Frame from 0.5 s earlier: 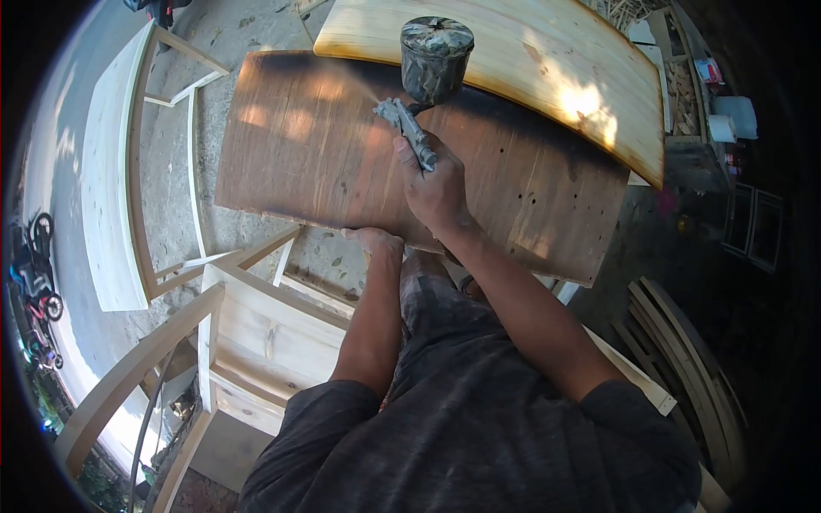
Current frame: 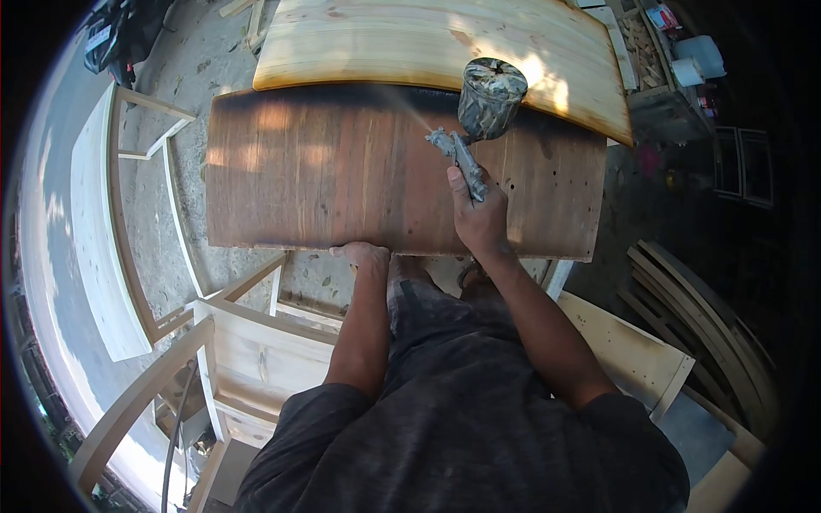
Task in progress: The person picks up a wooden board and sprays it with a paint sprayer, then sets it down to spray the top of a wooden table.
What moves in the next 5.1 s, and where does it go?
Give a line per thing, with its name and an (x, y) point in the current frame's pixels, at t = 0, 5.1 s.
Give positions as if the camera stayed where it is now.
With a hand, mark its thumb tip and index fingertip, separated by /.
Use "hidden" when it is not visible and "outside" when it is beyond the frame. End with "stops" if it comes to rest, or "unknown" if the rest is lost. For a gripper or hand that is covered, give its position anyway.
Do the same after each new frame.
paint spray gun with cup: (467, 139) (693, 217)
right hand: (452, 171)/(457, 167) (692, 230)/(685, 224)

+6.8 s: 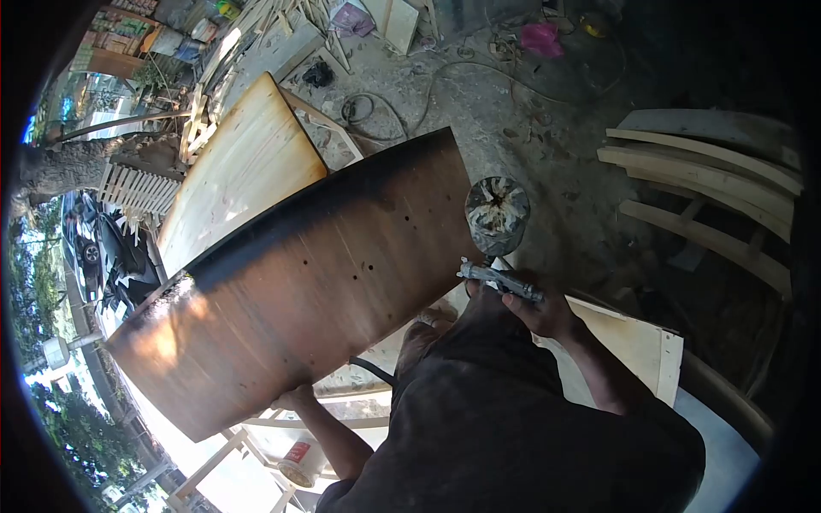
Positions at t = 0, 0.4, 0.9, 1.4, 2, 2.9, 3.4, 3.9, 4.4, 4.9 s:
brown plywood board with black edge: (301, 289) (191, 360) (141, 377) (117, 381) (116, 349) (119, 279) (143, 263) (162, 279) (173, 289) (183, 284)
paint spray gun with cup: (498, 256) (572, 209) (390, 432) (251, 301) (213, 339) (201, 404) (171, 403) (168, 410) (158, 408) (151, 379)
left hand: (267, 404)/(268, 372) (161, 458)/(157, 437) (128, 441)/(138, 432) (103, 428)/(109, 422) (88, 377)/(93, 373) (85, 292)/(90, 283) (120, 266)/(117, 262) (143, 281)/(145, 276) (151, 284)/(153, 279) (161, 281)/(163, 274)
right hand: (507, 296)/(501, 283) (573, 261)/(577, 254) (383, 449)/(407, 429) (255, 313)/(264, 310) (218, 342)/(223, 340) (197, 401)/(200, 401) (168, 396)/(171, 395) (165, 404)/(168, 402) (156, 401)/(159, 399) (148, 373)/(151, 371)

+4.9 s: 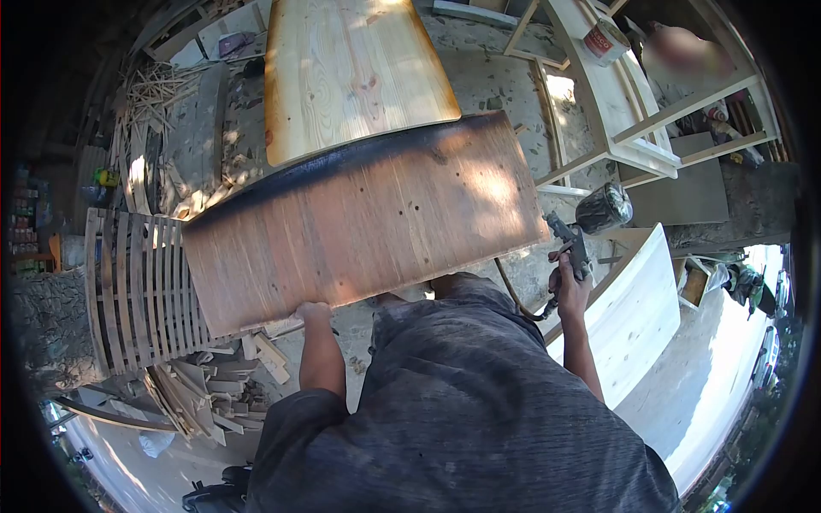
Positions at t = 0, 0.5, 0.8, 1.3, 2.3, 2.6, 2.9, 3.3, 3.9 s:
paint spray gun with cup: (581, 231) (506, 218) (491, 200) (495, 200) (504, 167) (494, 172) (508, 166) (520, 167) (521, 167)
left hand: (324, 307)/(315, 303) (290, 298)/(301, 297) unknown
right hand: (564, 253)/(554, 259) (493, 246)/(490, 250) (479, 229)/(479, 231) (480, 228)/(479, 232) (486, 186)/(485, 198) (483, 189)/(479, 201) (492, 184)/(493, 194) (505, 182)/(503, 193) (499, 184)/(501, 194)

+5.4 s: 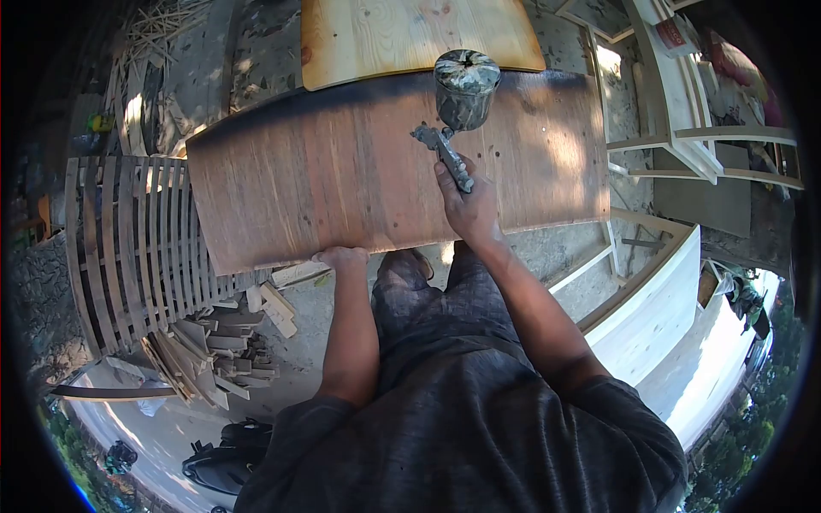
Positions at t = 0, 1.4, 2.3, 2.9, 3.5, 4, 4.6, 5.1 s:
brown plywood board with black edge: (391, 167) (373, 169) (386, 168) (404, 167) (423, 165) (435, 162) (443, 157) (455, 154)
paint spray gun with cup: (449, 131) (371, 130) (419, 137) (544, 140) (528, 138) (611, 154) (618, 152) (625, 152)
right hand: (440, 166)/(447, 160) (362, 168)/(374, 155) (412, 179)/(422, 165) (518, 166)/(525, 160) (517, 169)/(521, 163) (588, 168)/(585, 172) (601, 170)/(597, 174) (614, 168)/(607, 177)

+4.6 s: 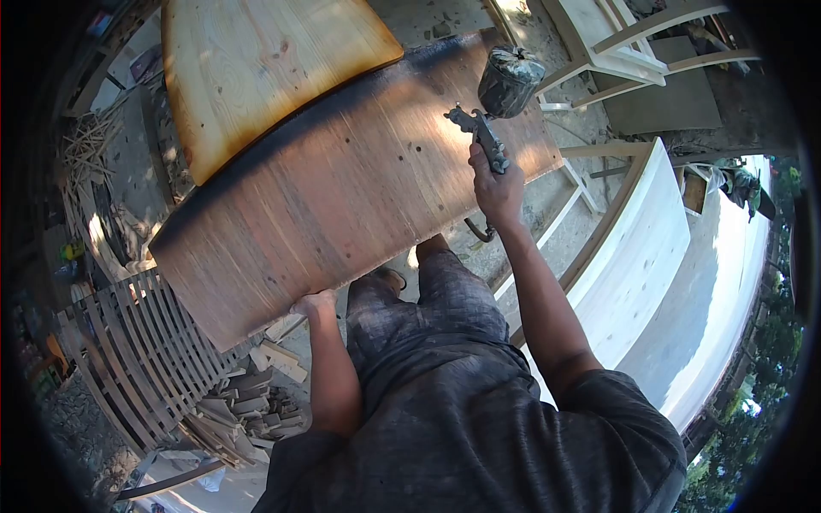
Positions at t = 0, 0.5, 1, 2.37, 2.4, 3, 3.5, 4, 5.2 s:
brown plywood board with black edge: (340, 190) (351, 180) (370, 170) (277, 334) (277, 341) (83, 386) hidden hidden hidden
paint spray gun with cup: (490, 115) (502, 109) (522, 80) (612, 35) (618, 29) outside hidden hidden hidden
left hand: (283, 299)/(292, 269) (299, 282)/(306, 261) (312, 273)/(323, 249) (292, 431)/(295, 426) (291, 442)/(294, 436) outside unknown
right hand: (472, 148)/(478, 151) (490, 138)/(494, 148) (511, 104)/(508, 119) (616, 66)/(607, 67) (620, 60)/(609, 59) outside unknown

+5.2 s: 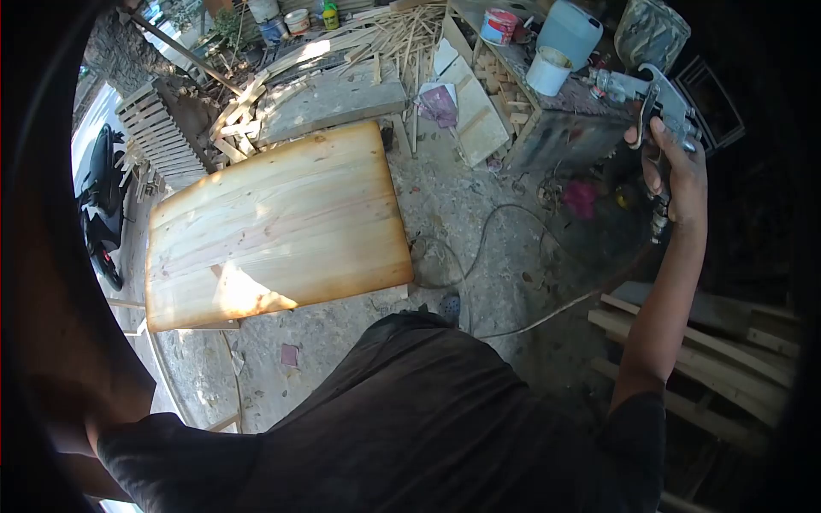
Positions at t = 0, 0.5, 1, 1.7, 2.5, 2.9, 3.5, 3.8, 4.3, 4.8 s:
brown plywood board with black edge: (51, 321) (50, 297) (222, 15) outside outside outside outside (415, 19) (385, 23) (336, 1)
paint spray gun with cup: (654, 83) outside outside outside (166, 63) (147, 77) (120, 100) (134, 98) (135, 109) (137, 116)
right hand: (660, 118)/(642, 120) (552, 2)/(543, 13) outside outside/(311, 2) (177, 56)/(181, 57) unknown

